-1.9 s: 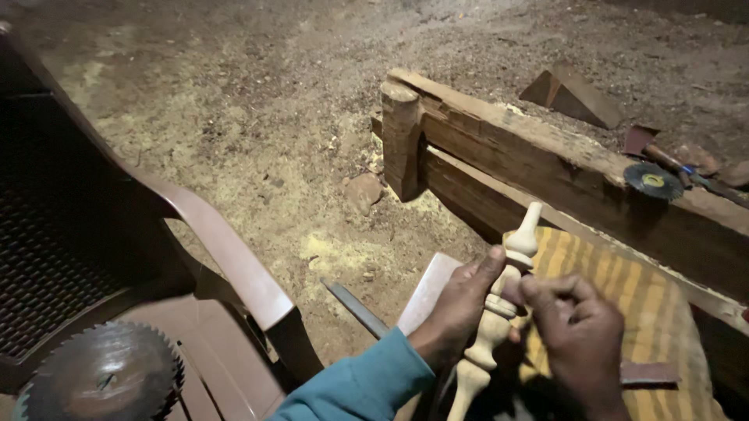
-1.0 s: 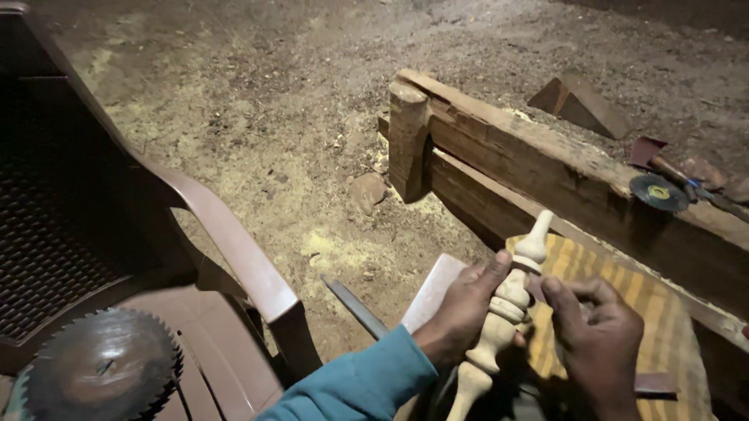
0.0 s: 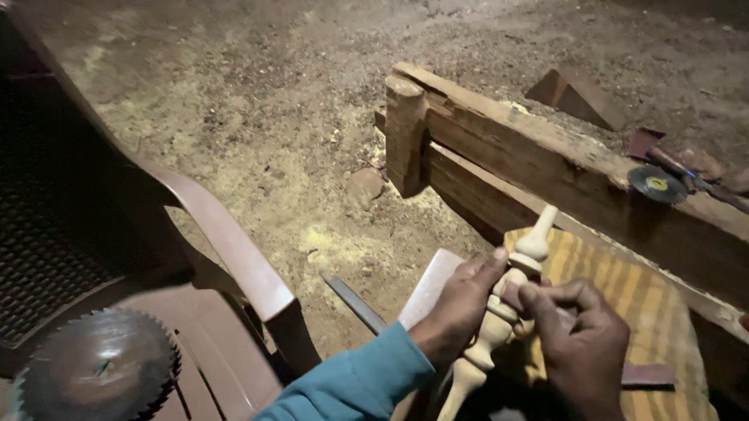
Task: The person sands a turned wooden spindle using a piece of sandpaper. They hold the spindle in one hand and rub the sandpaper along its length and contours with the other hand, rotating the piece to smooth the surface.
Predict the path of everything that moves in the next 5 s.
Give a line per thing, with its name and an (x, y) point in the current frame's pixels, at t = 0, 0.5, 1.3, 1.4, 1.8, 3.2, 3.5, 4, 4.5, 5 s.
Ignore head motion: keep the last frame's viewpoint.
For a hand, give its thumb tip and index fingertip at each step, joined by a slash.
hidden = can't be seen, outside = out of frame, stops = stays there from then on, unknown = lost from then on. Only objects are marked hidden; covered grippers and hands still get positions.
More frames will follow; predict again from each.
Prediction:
turned wooden spindle: (502, 310) (502, 308) (499, 312) (497, 307) (501, 312) (500, 311) (504, 312) (485, 299) (491, 313) (483, 326)
small folded piece of sandpaper: (515, 296) (520, 289) (523, 294) (515, 294) (529, 287) (531, 290) (529, 290) (593, 269) (669, 303) (674, 332)
left hand: (497, 253)/(527, 268) (501, 244)/(531, 270) (497, 247)/(525, 275) (493, 246)/(525, 274) (495, 247)/(527, 282) (499, 243)/(528, 276) (502, 246)/(536, 269) (479, 232)/(512, 267) (524, 332)/(514, 300) (504, 345)/(495, 311)
right hand: (533, 293)/(534, 299) (534, 286)/(533, 291) (537, 288)/(539, 299) (531, 291)/(533, 296) (544, 278)/(543, 290) (546, 284)/(548, 295) (545, 284)/(547, 299) (611, 275)/(612, 271) (644, 337)/(660, 300) (649, 382)/(653, 320)

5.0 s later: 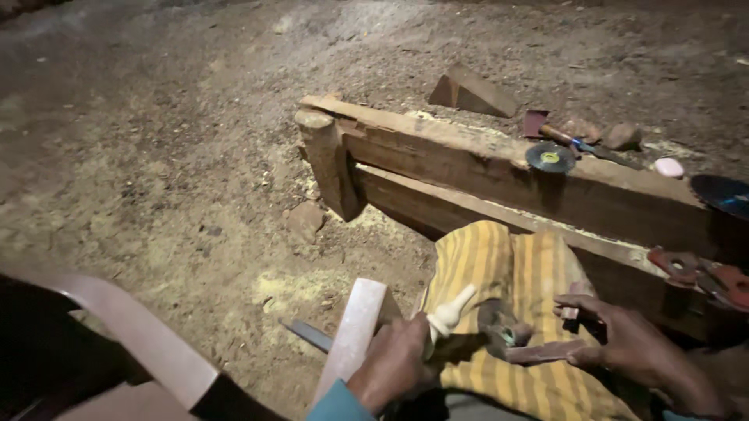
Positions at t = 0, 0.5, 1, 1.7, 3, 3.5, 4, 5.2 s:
turned wooden spindle: (412, 351) (413, 317) (436, 323) (427, 331) (432, 340) (438, 341) stops
small folded piece of sandpaper: (575, 304) (582, 251) (475, 296) (444, 293) (451, 311) (453, 310) (454, 308) (455, 315)
left hand: (434, 364)/(420, 332) (409, 265)/(430, 277) (422, 278)/(448, 280) (412, 283)/(440, 294) (422, 293)/(450, 303) (428, 293)/(458, 301) (427, 292)/(451, 301) (422, 289)/(459, 294)
right hand: (566, 357)/(558, 297) (583, 281)/(579, 257) (494, 298)/(480, 297) (453, 300)/(452, 318) (450, 310)/(453, 330) (453, 315)/(448, 335) (449, 308)/(451, 328) (459, 317)/(460, 330)

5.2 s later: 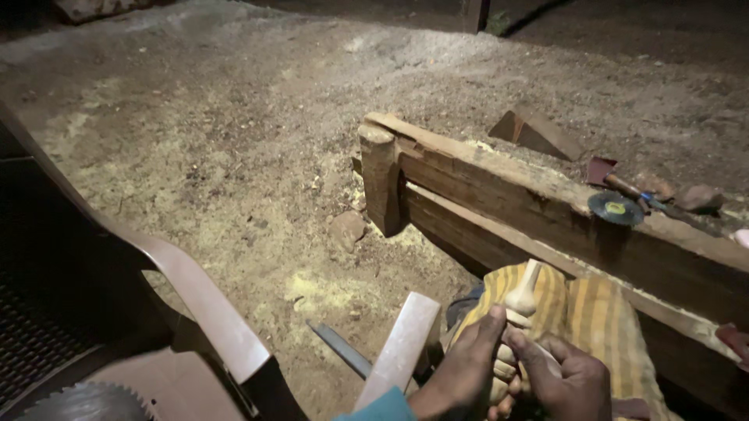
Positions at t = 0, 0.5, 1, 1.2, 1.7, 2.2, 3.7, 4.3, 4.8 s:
turned wooden spindle: (504, 360) (496, 367) (494, 364) (495, 362) (492, 360) (494, 367) (480, 329) (489, 350) (489, 375)
small folded piece of sandpaper: (515, 339) (511, 346) (518, 338) (513, 338) (504, 340) (501, 349) (499, 316) (496, 337) (506, 346)
left hand: (493, 304)/(527, 317) (483, 300)/(521, 345) (479, 299)/(515, 321) (478, 298)/(512, 326) (475, 297)/(509, 320) (480, 303)/(519, 312) (470, 274)/(504, 285) (483, 290)/(512, 316) (479, 310)/(511, 345)
right hand: (520, 341)/(519, 356) (509, 343)/(503, 365) (512, 343)/(503, 362) (509, 334)/(507, 360) (506, 332)/(504, 365) (505, 340)/(509, 370) (499, 314)/(497, 327) (502, 338)/(495, 355) (509, 346)/(505, 379)

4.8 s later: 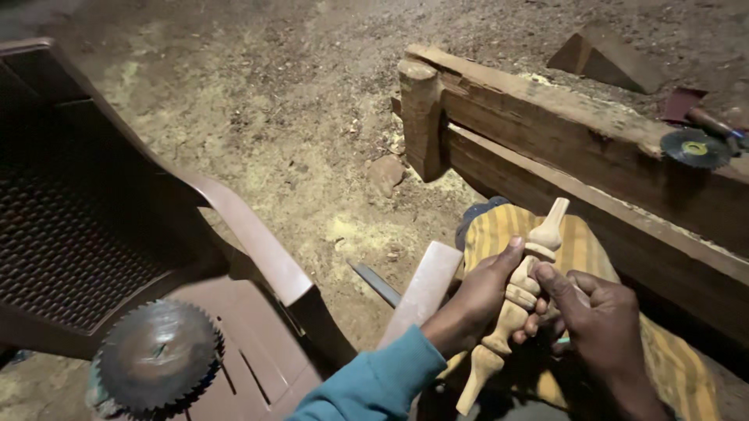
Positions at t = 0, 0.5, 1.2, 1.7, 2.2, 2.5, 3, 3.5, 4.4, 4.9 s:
turned wooden spindle: (520, 298) (499, 315) (496, 303) (493, 297) (493, 300) (490, 301) (487, 296) (485, 302) stops
small folded piece of sandpaper: (540, 271) (513, 284) (514, 269) (515, 266) (512, 268) (510, 269) (498, 275) (501, 280) (507, 280) (510, 282)
left hand: (514, 237)/(546, 271) (496, 255)/(530, 290) (487, 245)/(517, 275) (478, 238)/(514, 267) (480, 237)/(517, 259) (480, 239)/(514, 266) (474, 237)/(510, 248) (472, 238)/(505, 259) (482, 245)/(515, 258) (479, 242)/(511, 264)
right hand: (542, 271)/(535, 302) (516, 287)/(512, 315) (506, 271)/(507, 307) (507, 272)/(514, 307) (505, 273)/(506, 294) (504, 276)/(512, 307) (496, 276)/(498, 305) (501, 276)/(505, 311) stops

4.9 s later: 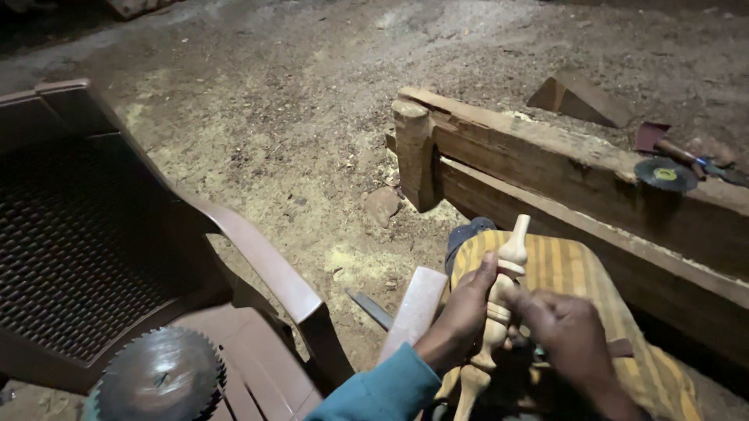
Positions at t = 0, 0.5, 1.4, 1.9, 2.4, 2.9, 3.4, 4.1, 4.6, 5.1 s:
turned wooden spindle: (497, 315) (495, 317) (499, 317) (495, 323) (489, 325) (489, 323) (488, 326) (482, 315) (480, 315) (484, 303)
small folded piece of sandpaper: (515, 294) (497, 308) (520, 296) (509, 301) (513, 299) (500, 300) (491, 312) (522, 288) (608, 282) (569, 275)
left hand: (484, 258)/(514, 278) (484, 258)/(513, 281) (487, 257)/(516, 282) (470, 250)/(508, 278) (471, 247)/(506, 279) (475, 253)/(507, 276) (478, 247)/(510, 276) (468, 243)/(497, 274) (479, 248)/(487, 268) (468, 238)/(502, 270)
right hand: (511, 290)/(513, 319) (502, 306)/(501, 322) (514, 295)/(515, 325) (513, 301)/(516, 329) (519, 301)/(502, 309) (507, 304)/(495, 311) (498, 310)/(495, 329) (526, 286)/(519, 296) (615, 287)/(608, 289) (571, 285)/(558, 272)

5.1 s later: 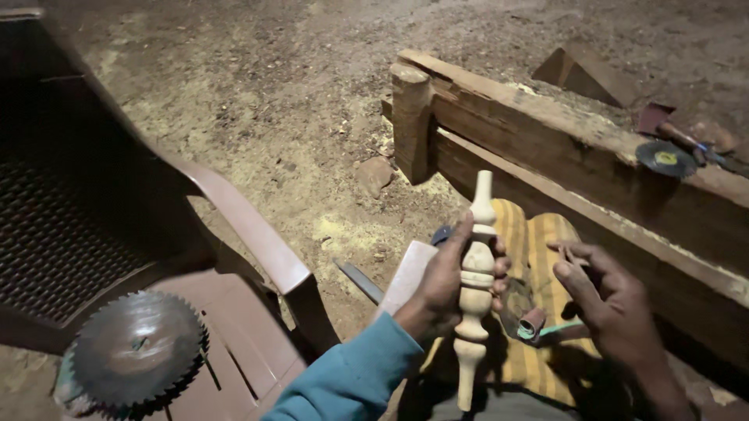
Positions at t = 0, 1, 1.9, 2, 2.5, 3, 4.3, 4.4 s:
turned wooden spindle: (476, 283) (490, 287) (496, 297) (500, 300) (502, 304) (503, 308) (498, 309) (497, 308)
small folded piece of sandpaper: (568, 256) (509, 271) (509, 270) (509, 263) (508, 269) (511, 277) (589, 280) (589, 280)
left hand: (465, 214)/(499, 249) (474, 223)/(505, 235) (481, 229)/(517, 230) (489, 236)/(524, 238) (484, 241)/(519, 242) (481, 247)/(517, 253) (478, 234)/(521, 275) (496, 239)/(517, 273)
right hand: (569, 267)/(556, 253) (519, 275)/(517, 268) (517, 276)/(516, 275) (518, 271)/(517, 270) (519, 272)/(517, 272) (513, 285)/(518, 285) (608, 258)/(579, 270) (610, 259)/(576, 263)

